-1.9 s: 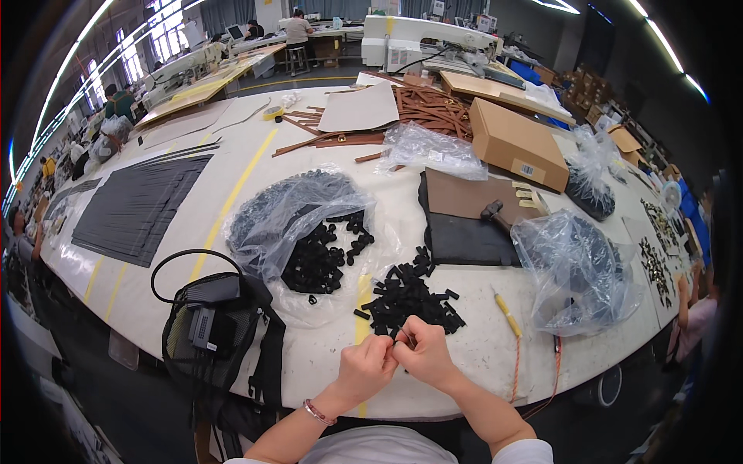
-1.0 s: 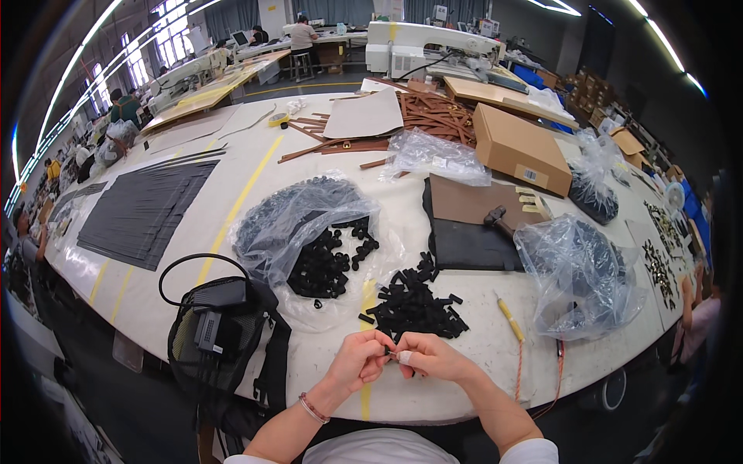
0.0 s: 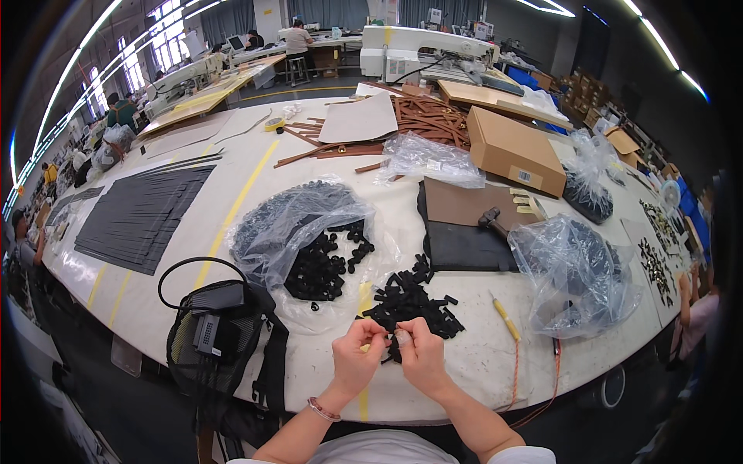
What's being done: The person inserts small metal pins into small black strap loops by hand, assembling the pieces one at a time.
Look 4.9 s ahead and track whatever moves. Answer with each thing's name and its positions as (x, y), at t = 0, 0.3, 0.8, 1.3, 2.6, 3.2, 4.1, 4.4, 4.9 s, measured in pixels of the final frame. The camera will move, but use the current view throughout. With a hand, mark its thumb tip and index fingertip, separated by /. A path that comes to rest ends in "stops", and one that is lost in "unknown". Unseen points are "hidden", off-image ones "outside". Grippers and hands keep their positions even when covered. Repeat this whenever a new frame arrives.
thin metal pin tool: (395, 334) (392, 335) (388, 339) (384, 338) (403, 339) (397, 354) (411, 340) (409, 339) (393, 351)
left hand: (383, 335)/(377, 326) (383, 338)/(378, 328) (378, 339)/(374, 332) (359, 319)/(351, 310) (394, 345)/(396, 345) (389, 345)/(390, 348) (392, 358)/(391, 357) (392, 347)/(388, 348) (379, 348)/(389, 341)
right hand: (399, 331)/(400, 329) (397, 338)/(399, 334) (393, 342)/(395, 338) (398, 336)/(400, 335) (406, 353)/(402, 351) (405, 352)/(406, 347) (408, 363)/(406, 355) (396, 348)/(404, 346) (401, 353)/(398, 357)

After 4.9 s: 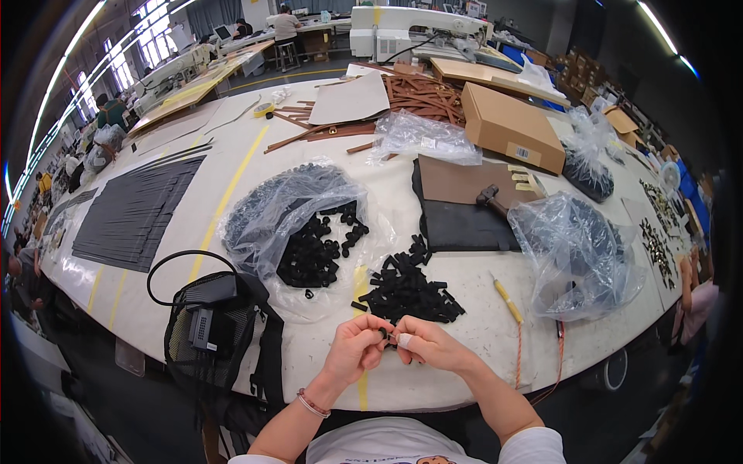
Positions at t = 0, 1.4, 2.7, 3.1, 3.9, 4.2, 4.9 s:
small black strap loop: (383, 333) (380, 318) (380, 325) (369, 324) (372, 325) (375, 326) (380, 333)
thin metal pin tool: (392, 338) (388, 323) (389, 330) (382, 334) (383, 329) (384, 330) (389, 335)
left hand: (378, 334)/(388, 327) (379, 323)/(373, 315) (381, 331)/(372, 324) (360, 329)/(362, 319) (371, 331)/(368, 320) (373, 333)/(364, 323) (381, 342)/(372, 335)
right hand: (401, 339)/(398, 344) (395, 326)/(397, 321) (392, 333)/(388, 332) (392, 341)/(389, 334) (395, 337)/(392, 329) stops

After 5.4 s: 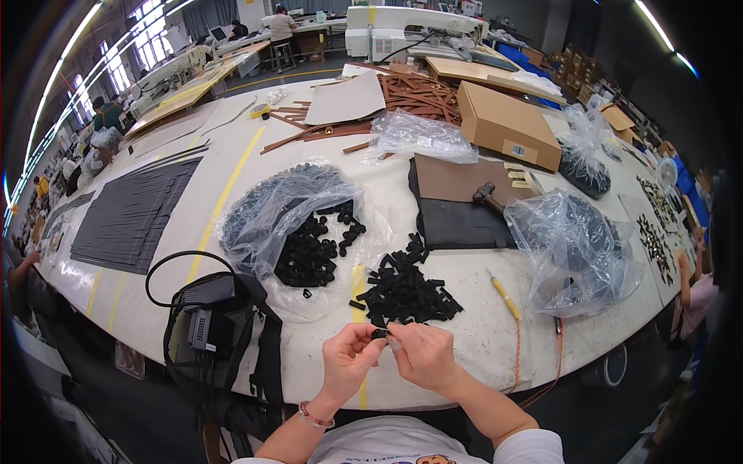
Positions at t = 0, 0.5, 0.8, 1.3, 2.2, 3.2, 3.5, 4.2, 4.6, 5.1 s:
small black strap loop: (378, 334) (343, 290) hidden hidden hidden hidden hidden hidden hidden hidden
small black strap loop: hidden hidden hidden (420, 299) (393, 330) (394, 344) (392, 349) (377, 337) (377, 344) (381, 346)
thin metal pin tool: (388, 334) (392, 328) (444, 271) (423, 284) (404, 323) (403, 329) (410, 328) (386, 340) (386, 346) (389, 350)
left hand: (380, 341)/(379, 332) (339, 301)/(346, 296) (322, 302)/(311, 289) (370, 319)/(368, 310) (388, 333)/(389, 333) (388, 347)/(386, 346) (389, 349)/(386, 348) (371, 336)/(379, 330) (371, 341)/(379, 336) (373, 343)/(383, 339)
right hand: (395, 340)/(394, 327) (403, 333)/(402, 328) (449, 284)/(448, 275) (425, 299)/(427, 297) (402, 329)/(401, 325) (404, 348)/(395, 339) (400, 349)/(404, 346) (397, 340)/(391, 347) (394, 349)/(390, 353) (397, 352)/(394, 355)

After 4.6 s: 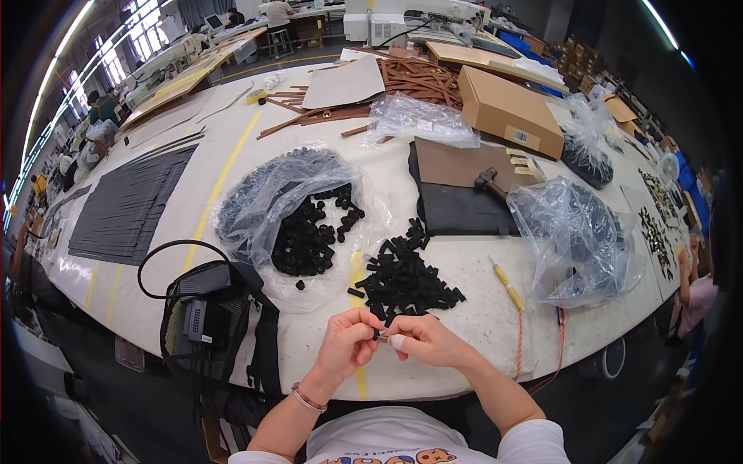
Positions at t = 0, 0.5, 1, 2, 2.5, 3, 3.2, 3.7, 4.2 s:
small black strap loop: (376, 334) (381, 336) (380, 307) hidden hidden hidden hidden hidden hidden
small black strap loop: hidden hidden hidden (411, 255) (389, 313) stops
thin metal pin tool: (385, 336) (389, 340) (385, 307) (416, 251) (404, 298) (401, 306) (398, 306) (396, 306) (403, 310)
left hand: (370, 331)/(378, 326) (372, 333)/(382, 329) (371, 317)/(372, 311) (352, 288)/(353, 277) (381, 310)/(389, 301) (380, 314)/(386, 313) (381, 315)/(385, 312) (373, 316)/(376, 314) (379, 319)/(387, 319)
right hand: (394, 339)/(390, 344) (397, 342)/(394, 345) (388, 312)/(389, 309) (416, 258)/(420, 252) (396, 309)/(395, 313) (397, 319)/(392, 319) (395, 319)/(392, 319) stops

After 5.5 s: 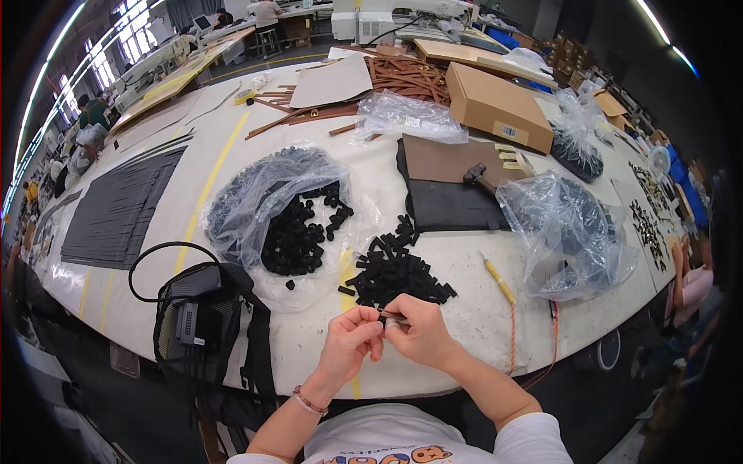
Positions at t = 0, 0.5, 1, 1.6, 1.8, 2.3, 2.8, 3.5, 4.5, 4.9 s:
small black strap loop: (382, 320) (384, 333) (379, 314) (372, 316) (372, 321) (381, 327) (382, 299) (395, 307) hidden hidden
thin metal pin tool: (392, 316) (396, 319) (389, 312) (382, 315) (381, 324) (387, 330) (391, 301) (405, 302) (430, 251) (427, 258)
left hand: (377, 324)/(380, 320) (376, 334)/(375, 331) (379, 324)/(375, 323) (369, 315)/(374, 309) (366, 322)/(374, 316) (373, 325)/(385, 318) (376, 303)/(369, 293) (390, 316)/(387, 310) (373, 284)/(365, 271) (381, 278)/(377, 270)
right hand: (390, 321)/(390, 314) (392, 334)/(387, 328) (384, 321)/(390, 317) (393, 318)/(389, 323) (389, 327)/(385, 333) (395, 331)/(394, 335) (393, 301)/(392, 299) (405, 310)/(405, 314) (436, 260)/(437, 251) (434, 271)/(430, 259)

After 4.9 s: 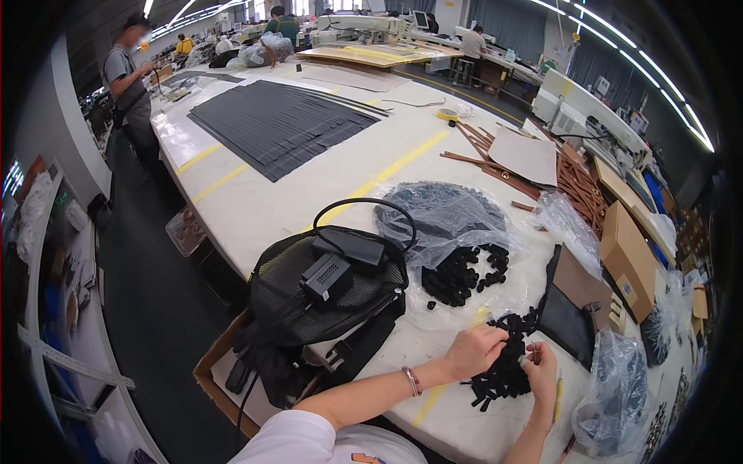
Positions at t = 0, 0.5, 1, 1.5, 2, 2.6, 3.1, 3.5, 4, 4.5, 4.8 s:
small black strap loop: (526, 355) (513, 348) (516, 360) (516, 353) (511, 356) (513, 366) (513, 370) (508, 359) (501, 356) (494, 351) (493, 353)
thin metal pin tool: (528, 350) (530, 344) (522, 356) (524, 347) (521, 354) (525, 359) (521, 358) (521, 357) (510, 358) (498, 359) (496, 360)
left hand: (502, 345)/(504, 338) (508, 348)/(511, 346) (507, 357)/(510, 357) (509, 353)/(504, 350) (507, 353)/(502, 358) (505, 365)/(501, 365) (504, 370)/(501, 370) (499, 365)/(496, 363) (498, 352)/(494, 350) (489, 351)/(498, 350) (486, 353)/(497, 354)
right hand: (525, 364)/(529, 353) (519, 352)/(520, 348) (514, 364)/(513, 360) (518, 354)/(518, 355) (514, 360)/(515, 363) (515, 371)/(515, 363) (516, 371)/(514, 368) (510, 369)/(515, 366) (510, 356)/(503, 358) (501, 362)/(495, 366) (498, 363)/(494, 370)

